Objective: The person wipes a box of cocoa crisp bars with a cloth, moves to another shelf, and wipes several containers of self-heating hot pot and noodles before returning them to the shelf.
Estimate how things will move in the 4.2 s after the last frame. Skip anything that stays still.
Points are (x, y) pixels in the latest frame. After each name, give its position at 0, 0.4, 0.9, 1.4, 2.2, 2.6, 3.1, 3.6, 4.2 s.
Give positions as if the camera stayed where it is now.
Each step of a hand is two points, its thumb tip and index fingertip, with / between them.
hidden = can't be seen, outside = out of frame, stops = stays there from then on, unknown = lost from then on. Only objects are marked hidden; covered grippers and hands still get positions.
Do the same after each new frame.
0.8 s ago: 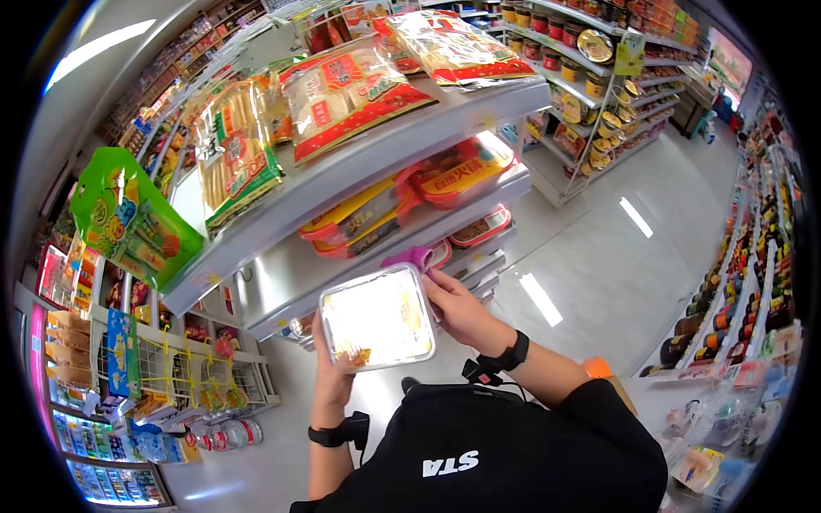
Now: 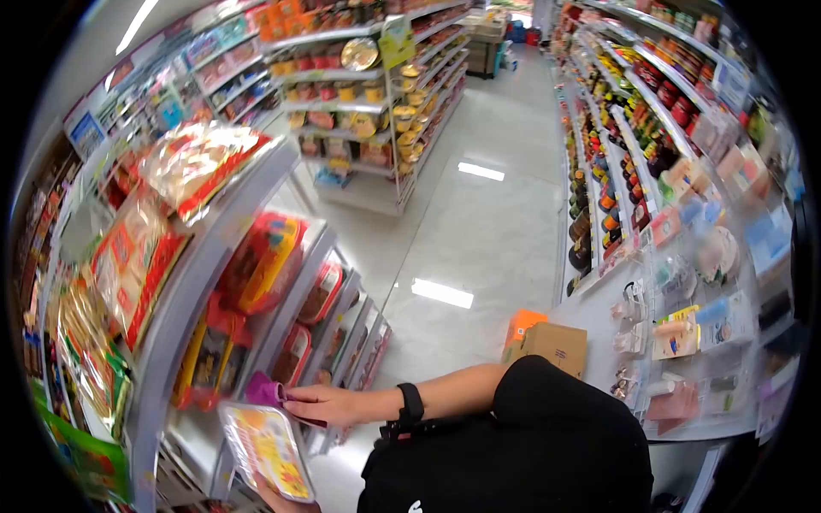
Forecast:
clear plastic noodle box with yellow label: (268, 451) (281, 436) (257, 457) (259, 487) (212, 466) (192, 443) (185, 431) stops
purple cleaning cloth: (266, 390) (259, 380) (256, 439) (260, 456) (325, 418) (339, 403) (341, 402) (339, 403) (346, 394)
left hand: (260, 464)/(263, 439) (288, 469)/(273, 449) (255, 472)/(265, 448) (268, 484)/(274, 457) (194, 476)/(185, 474) (159, 445)/(144, 440) (157, 428)/(146, 425) (159, 424)/(143, 420) (164, 435)/(144, 428)
right hand: (285, 404)/(275, 405) (270, 398)/(255, 386) (288, 462)/(255, 451) (293, 479)/(254, 472) (347, 415)/(321, 412) (359, 401)/(339, 396) (359, 399)/(339, 393) (355, 399)/(337, 392) (359, 387)/(344, 379)

